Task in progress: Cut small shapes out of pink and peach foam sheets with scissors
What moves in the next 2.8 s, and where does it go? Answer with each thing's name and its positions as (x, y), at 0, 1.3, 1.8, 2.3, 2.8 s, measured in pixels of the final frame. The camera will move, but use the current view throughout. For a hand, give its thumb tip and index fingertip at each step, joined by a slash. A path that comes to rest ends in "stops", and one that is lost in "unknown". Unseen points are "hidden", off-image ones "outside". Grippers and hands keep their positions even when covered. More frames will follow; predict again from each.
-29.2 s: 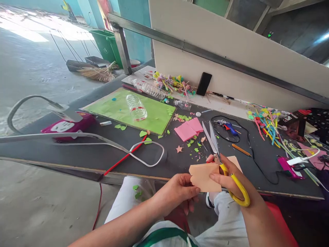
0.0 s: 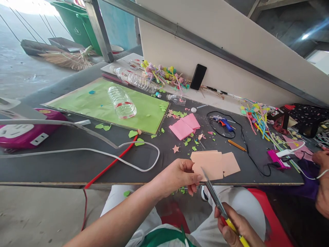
yellow-handled scissors: (223, 212) (216, 208) (214, 206) (231, 184) (212, 156)
notched peach foam sheet: (207, 165) (208, 161) (207, 160) (171, 123) (142, 108)
left hand: (204, 177)/(200, 182) (204, 174)/(199, 178) (204, 173)/(200, 175) (169, 141)/(169, 144) (132, 117)/(132, 121)
right hand: (225, 227)/(216, 221) (211, 216)/(206, 206) (207, 215)/(206, 204) (223, 187)/(223, 173) (217, 164)/(213, 148)

